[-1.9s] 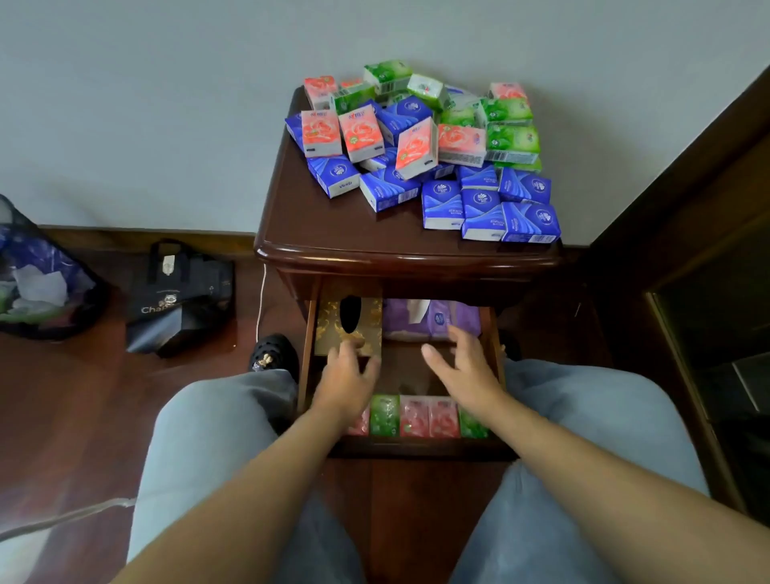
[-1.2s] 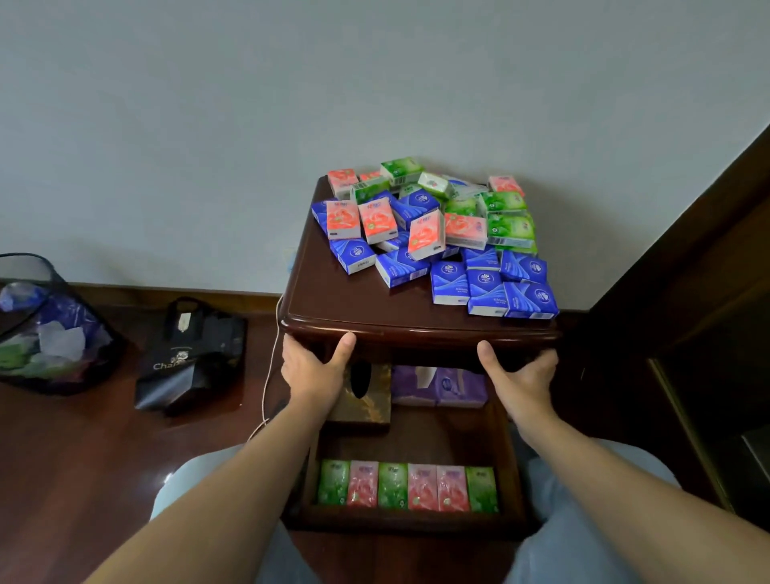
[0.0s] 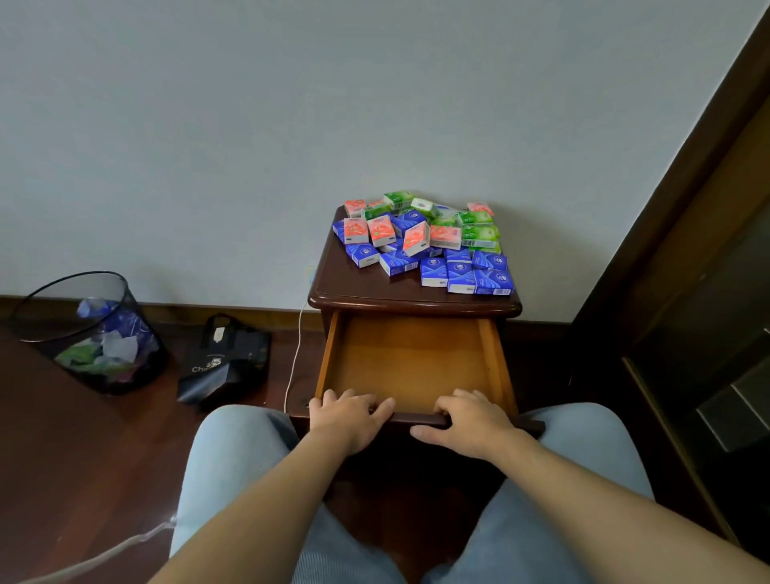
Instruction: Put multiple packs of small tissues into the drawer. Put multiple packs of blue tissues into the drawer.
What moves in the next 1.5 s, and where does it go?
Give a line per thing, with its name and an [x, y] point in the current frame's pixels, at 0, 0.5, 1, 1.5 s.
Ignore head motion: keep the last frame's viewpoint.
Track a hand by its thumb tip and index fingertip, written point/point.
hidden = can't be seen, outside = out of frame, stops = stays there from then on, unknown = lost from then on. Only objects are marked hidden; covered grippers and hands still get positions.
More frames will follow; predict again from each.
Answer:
blue tissue pack: [493, 282] [493, 282] [494, 283] [514, 299]
blue tissue pack: [461, 278] [461, 278] [463, 277] [464, 304]
left hand: [394, 401]/[377, 399] [413, 347]/[404, 348] [460, 290]/[460, 257] [464, 304]/[470, 272]
right hand: [410, 429]/[435, 422] [444, 335]/[453, 327] [484, 301]/[495, 281] [494, 315]/[525, 279]

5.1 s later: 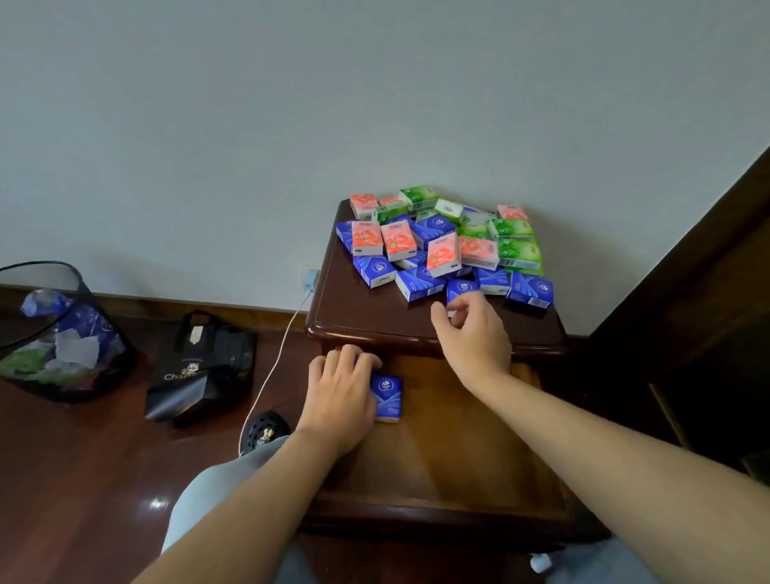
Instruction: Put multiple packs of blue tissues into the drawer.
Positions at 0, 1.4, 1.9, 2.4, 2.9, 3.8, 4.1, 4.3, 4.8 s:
pink tissue pack: [444, 254] [456, 262] [459, 286] [424, 372] [381, 456] [343, 454] stops
pink tissue pack: [367, 237] [375, 240] [379, 284] [381, 392] [314, 420] [303, 419] [299, 417] [311, 416] [370, 423]
left hand: [370, 387]/[378, 361] [390, 260]/[368, 222] [376, 306]/[366, 253] [398, 400]/[394, 378] [309, 405]/[299, 394] [336, 412]/[291, 397] [321, 414]/[292, 399] [312, 408]/[314, 398] [331, 410]/[339, 399]
right hand: [437, 301]/[452, 311] [468, 270]/[468, 269] [457, 296]/[451, 285] [415, 346]/[400, 360] [382, 441]/[392, 434] [357, 440]/[365, 437] [374, 425]/[371, 426] [367, 406]/[364, 410] [372, 417]/[377, 415]

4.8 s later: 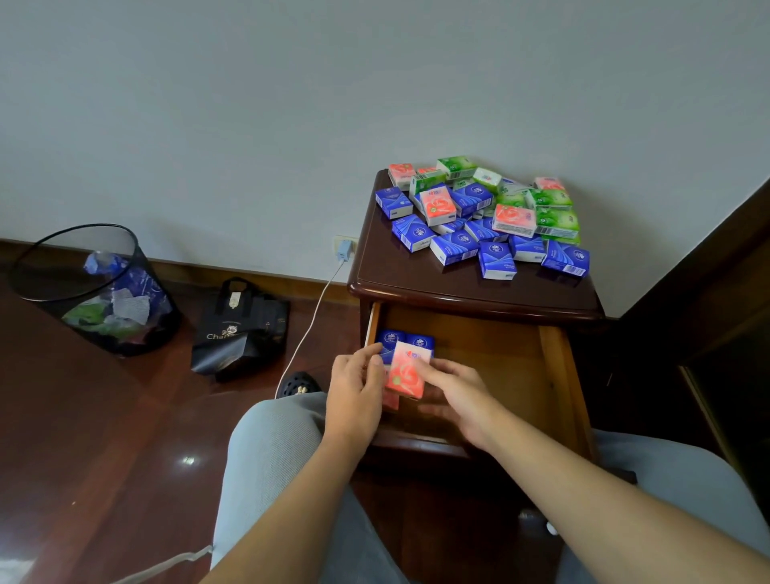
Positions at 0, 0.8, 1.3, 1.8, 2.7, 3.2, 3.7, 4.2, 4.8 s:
blue tissue pack: [392, 343] [392, 343] [389, 347] [393, 322] hidden hidden hidden hidden hidden
blue tissue pack: [421, 344] [421, 344] [418, 352] [421, 325] hidden hidden hidden hidden hidden
pink tissue pack: [390, 399] [390, 399] [387, 378] [389, 346] [393, 322] stops
pink tissue pack: [408, 370] [415, 393] [415, 391] [418, 359] [421, 329] stops
blue tissue pack: [497, 260] [497, 260] [497, 260] [497, 260] [497, 260] [505, 269] [515, 280] [508, 303] [414, 376]
blue tissue pack: [454, 247] [454, 247] [454, 247] [454, 247] [454, 247] [454, 247] [465, 244] [438, 284] [357, 349]
left hand: [375, 353]/[381, 346] [379, 371]/[366, 345] [380, 378]/[362, 343] [385, 362]/[367, 334] [397, 357]/[379, 321] [439, 316]/[438, 279] [468, 267]/[466, 224] [442, 301]/[422, 254] [385, 348]/[352, 328]
right hand: [411, 364]/[414, 364] [420, 397]/[439, 385] [391, 414]/[427, 372] [400, 373]/[429, 347] [442, 330]/[447, 329] [496, 296]/[510, 278] [505, 299]/[527, 283] [507, 330]/[513, 281] [407, 367]/[405, 381]

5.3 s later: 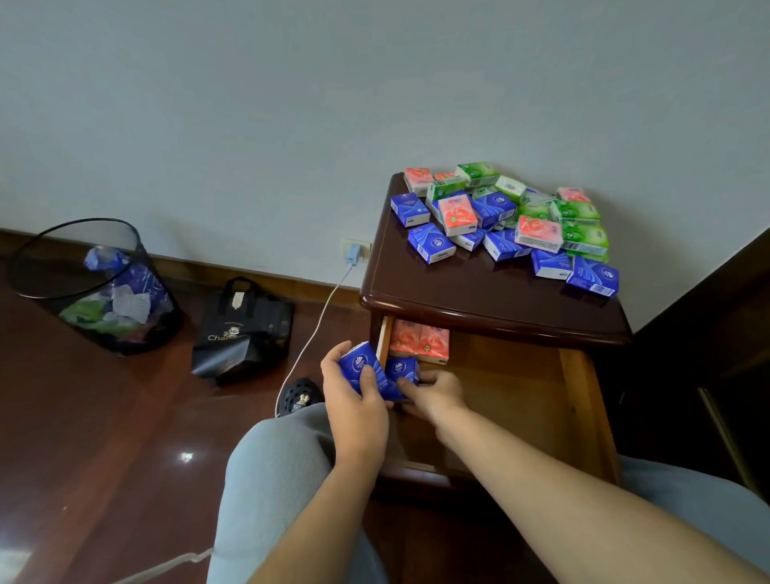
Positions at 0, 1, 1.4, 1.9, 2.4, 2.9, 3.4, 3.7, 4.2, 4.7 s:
blue tissue pack: [362, 367] [395, 372] [438, 394] [432, 379] [432, 377] [436, 376] [442, 380] stops
blue tissue pack: [593, 277] [593, 277] [593, 277] [593, 277] [593, 277] [593, 277] [594, 272] [591, 281] [531, 311] [513, 305]
left hand: [364, 367]/[346, 343] [381, 359]/[382, 348] [386, 381]/[378, 354] [389, 388]/[381, 358] [392, 392]/[381, 356] [405, 390]/[393, 354] [476, 327]/[474, 285] [473, 330]/[475, 286] [467, 335]/[474, 290] [445, 267]/[433, 226]
right hand: [399, 383]/[412, 378] [396, 361]/[401, 357] [442, 393]/[451, 388] [423, 401]/[444, 382] [406, 397]/[449, 377] [430, 380]/[458, 363] [568, 296]/[593, 266] [570, 298]/[590, 268] [520, 330]/[545, 285] [493, 325]/[510, 278]

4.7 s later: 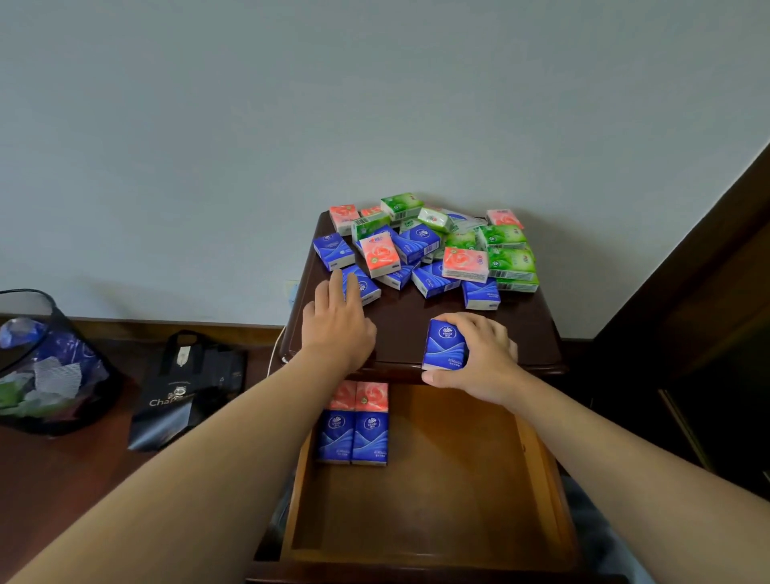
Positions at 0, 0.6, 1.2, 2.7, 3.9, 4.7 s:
blue tissue pack: [445, 346] [456, 341] [398, 487] [337, 491] stops
blue tissue pack: [360, 285] [366, 350] [285, 449] [310, 439] [369, 482] [370, 476]
left hand: [366, 314]/[350, 272] [381, 361]/[358, 323] [311, 438]/[273, 434] [288, 447]/[282, 423] [301, 454]/[307, 451] [319, 452]/[323, 446]
right hand: [422, 374]/[437, 318] [430, 372]/[444, 314] [380, 467]/[390, 452] [351, 423]/[343, 444] [341, 528]/[383, 487] [329, 502]/[389, 469]

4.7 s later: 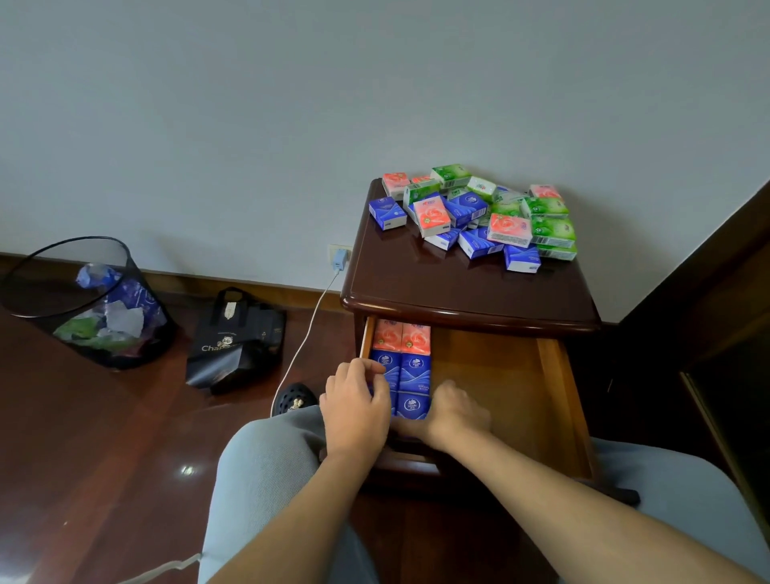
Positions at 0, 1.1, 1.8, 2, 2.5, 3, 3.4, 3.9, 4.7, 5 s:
pink tissue pack: [509, 230] [502, 225] [501, 263] [494, 264] [495, 264] [489, 266] [475, 293] [474, 390] [444, 366] [444, 366]
pink tissue pack: [432, 216] [432, 216] [432, 216] [432, 216] [431, 215] [419, 241] [405, 315] [388, 370] [381, 370] [389, 377]
left hand: [378, 375]/[381, 370] [461, 303]/[457, 270] [437, 266]/[422, 252] [452, 248]/[417, 232] [456, 220]/[409, 207] [425, 257]/[411, 229] [425, 316]/[397, 302] [411, 373]/[383, 359] [406, 371]/[377, 350] [396, 362]/[390, 356]
right hand: [382, 417]/[430, 401] [500, 242]/[510, 213] [484, 252]/[494, 257] [486, 246]/[487, 264] [486, 251]/[490, 267] [475, 260]/[490, 265] [469, 305]/[479, 286] [465, 391]/[476, 370] [445, 364]/[460, 349] [454, 354]/[465, 348]

